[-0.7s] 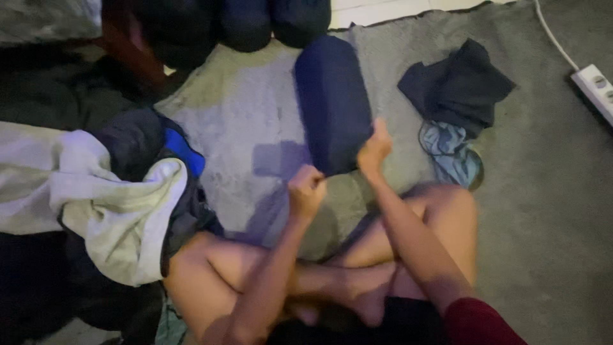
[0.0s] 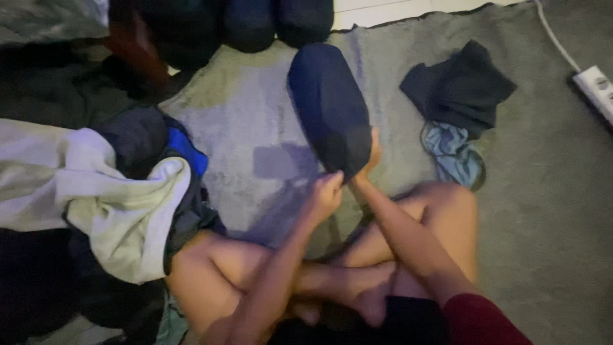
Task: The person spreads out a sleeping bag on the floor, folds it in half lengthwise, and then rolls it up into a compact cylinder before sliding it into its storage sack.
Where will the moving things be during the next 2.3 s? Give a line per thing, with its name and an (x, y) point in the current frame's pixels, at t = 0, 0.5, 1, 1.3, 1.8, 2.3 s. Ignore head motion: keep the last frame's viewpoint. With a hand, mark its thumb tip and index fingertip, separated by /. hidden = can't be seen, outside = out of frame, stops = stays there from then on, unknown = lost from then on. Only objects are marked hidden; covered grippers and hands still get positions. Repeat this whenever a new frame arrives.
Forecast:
left hand: (346, 190)/(350, 178) (336, 166)/(307, 152) (335, 164)/(297, 130) (328, 153)/(314, 128) (332, 169)/(313, 130) (328, 172)/(313, 130)
right hand: (379, 137)/(367, 137) (335, 163)/(347, 135) (332, 158)/(348, 164) (348, 175)/(354, 176) (336, 176)/(356, 149) (333, 169)/(347, 167)

